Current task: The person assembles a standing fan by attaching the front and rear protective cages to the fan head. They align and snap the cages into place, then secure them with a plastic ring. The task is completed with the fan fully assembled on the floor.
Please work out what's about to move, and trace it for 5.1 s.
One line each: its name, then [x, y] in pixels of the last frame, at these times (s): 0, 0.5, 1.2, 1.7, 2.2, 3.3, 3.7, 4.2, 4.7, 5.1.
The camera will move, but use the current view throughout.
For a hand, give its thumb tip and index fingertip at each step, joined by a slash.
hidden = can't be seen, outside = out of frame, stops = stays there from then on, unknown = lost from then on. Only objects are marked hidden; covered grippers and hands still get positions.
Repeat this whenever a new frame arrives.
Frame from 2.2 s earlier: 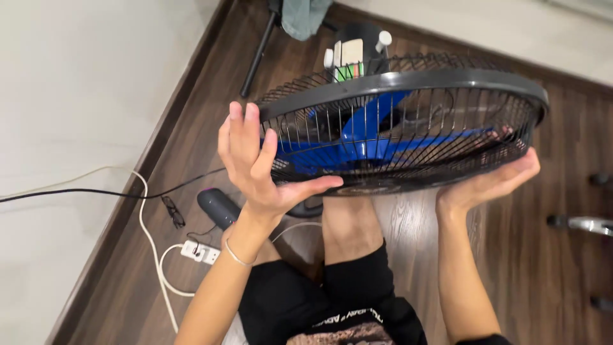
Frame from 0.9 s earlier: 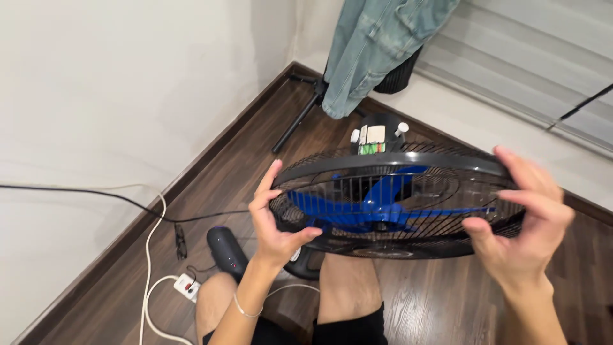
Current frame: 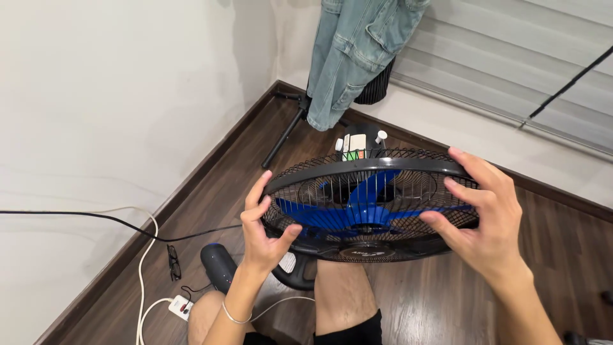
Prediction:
black wire front fan grille: [369, 241] [367, 240] [368, 233] [367, 233] [365, 232] [362, 229] [366, 230] [362, 229] [358, 217] [359, 219]
black plastic fan rim ring: [372, 196] [371, 198] [375, 190] [375, 191] [378, 189] [373, 186] [377, 189] [378, 188] [375, 177] [378, 178]
left hand: [299, 230]/[266, 198] [305, 240]/[265, 199] [298, 222]/[269, 194] [303, 205]/[278, 164] [290, 188]/[283, 157] [303, 199]/[286, 149] [318, 212]/[293, 155] [319, 173]/[319, 140] [332, 152]/[343, 140] [331, 152]/[342, 142]
right hand: [418, 210]/[452, 183] [422, 220]/[447, 189] [424, 214]/[453, 188] [421, 210]/[446, 185] [421, 222]/[444, 200] [417, 219]/[440, 198] [416, 215]/[437, 198] [414, 215]/[438, 194] [402, 229]/[439, 196] [402, 222]/[461, 191]

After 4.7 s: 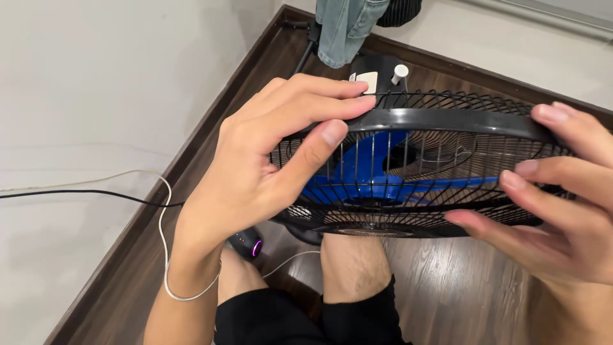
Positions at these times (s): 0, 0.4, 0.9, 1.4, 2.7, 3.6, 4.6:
black wire front fan grille: [383, 217] [384, 216] [387, 223] [391, 218] [401, 298] [462, 295] [433, 279]
black plastic fan rim ring: [412, 158] [416, 157] [415, 175] [414, 172] [419, 196] [382, 179] [386, 105]
left hand: [342, 126]/[361, 104] [343, 125]/[360, 106] [339, 129]/[352, 111] [366, 210]/[357, 107] [351, 149]/[348, 149] [269, 179]/[251, 151] [297, 183]/[300, 180]
right hand: [443, 220]/[512, 185] [443, 211]/[546, 171] [579, 228]/[570, 159] [532, 233]/[544, 162] [570, 219]/[570, 185] [539, 304]/[528, 325] [356, 196]/[345, 192]

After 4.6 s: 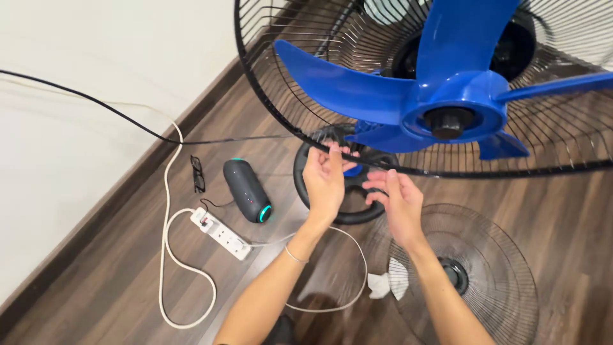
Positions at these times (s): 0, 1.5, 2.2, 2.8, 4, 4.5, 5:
black plastic fan rim ring: [450, 77] [460, 86] [456, 82] [558, 108] [611, 87] [544, 90] [518, 94]
left hand: [336, 149]/[338, 149] [317, 137]/[307, 137] [485, 134]/[504, 72] outside outside outside outside
right hand: [395, 176]/[381, 173] [393, 171]/[387, 177] outside outside outside outside outside

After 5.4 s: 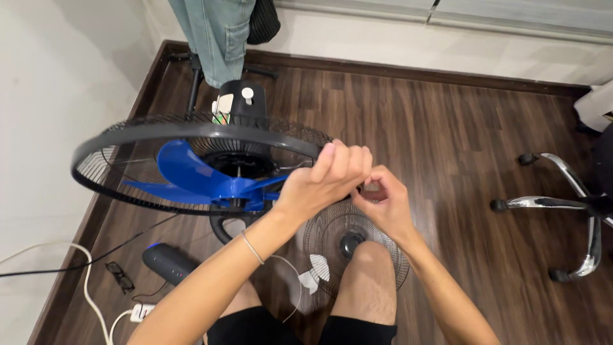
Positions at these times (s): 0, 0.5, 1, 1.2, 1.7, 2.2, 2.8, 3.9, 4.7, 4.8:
black wire front fan grille: [352, 245] [352, 245] [352, 245] [352, 245] [352, 245] [352, 245] [360, 248] [371, 248] [369, 247] [366, 251]
black plastic fan rim ring: [218, 171] [251, 276] [325, 251] [351, 252] [378, 235] [362, 239] [367, 235] [384, 231] [386, 237] [383, 243]
left hand: [351, 159]/[363, 145] [309, 175]/[323, 156] [231, 251]/[226, 234] [262, 248]/[255, 233] [323, 197]/[320, 189] [322, 202]/[320, 196] [324, 195]/[322, 194] [324, 201]/[325, 198] [324, 188]/[324, 184] [324, 188]/[326, 185]
right hand: [354, 189]/[361, 179] [367, 210]/[361, 207] [427, 216]/[419, 217] [453, 212]/[449, 210] [460, 237]/[456, 229] [423, 232]/[421, 232] [427, 229]/[424, 228] [452, 258]/[456, 258] [456, 264]/[457, 259] [455, 266]/[456, 258]

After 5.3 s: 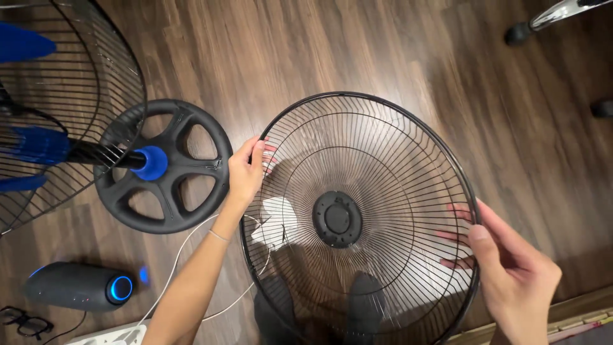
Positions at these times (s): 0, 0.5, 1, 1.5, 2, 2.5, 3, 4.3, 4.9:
black wire front fan grille: [339, 218] [340, 221] [354, 220] [345, 222] [333, 212] [343, 215] [355, 218] [348, 191] [373, 162]
black plastic fan rim ring: [359, 222] [356, 227] [367, 219] [347, 230] [338, 214] [350, 216] [353, 213] [414, 242] [502, 220]
left hand: [261, 142]/[268, 138] [257, 144]/[262, 139] [255, 144]/[255, 138] [262, 138]/[264, 132] [263, 157]/[262, 154] [285, 152]/[284, 150] [379, 209]/[382, 177] [347, 282]/[355, 250] [399, 235]/[405, 224]
right hand: [478, 229]/[481, 203] [471, 237]/[475, 204] [486, 253]/[502, 215] [423, 292]/[444, 258] [421, 199]/[419, 184] [421, 235]/[433, 195] [376, 275]/[402, 221] [535, 258]/[525, 229] outside

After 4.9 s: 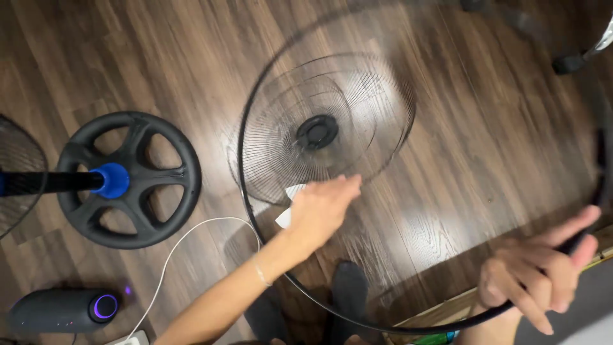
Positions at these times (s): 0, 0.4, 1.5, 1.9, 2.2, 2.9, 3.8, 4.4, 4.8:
black wire front fan grille: [319, 131] [344, 146] [347, 166] [352, 166] [346, 166] [323, 162] [310, 165] [305, 201] [322, 227]
black plastic fan rim ring: [426, 165] [379, 168] [345, 176] [356, 169] [355, 170] [329, 171] [328, 153] [307, 169] [326, 187]
left hand: [348, 197]/[353, 185] [253, 135]/[270, 137] [298, 174]/[285, 154] [332, 115]/[321, 96] [339, 101]/[323, 88] [251, 150]/[243, 175] [249, 118]/[247, 118] [206, 199]/[210, 187] [193, 184]/[212, 176]
right hand: [587, 233]/[576, 209] [533, 204]/[522, 188] [429, 198]/[420, 195] [411, 233]/[403, 228] [400, 238]/[391, 234] [408, 165]/[400, 165] [413, 170]/[403, 167] [407, 164]/[401, 154] [448, 205]/[436, 200]

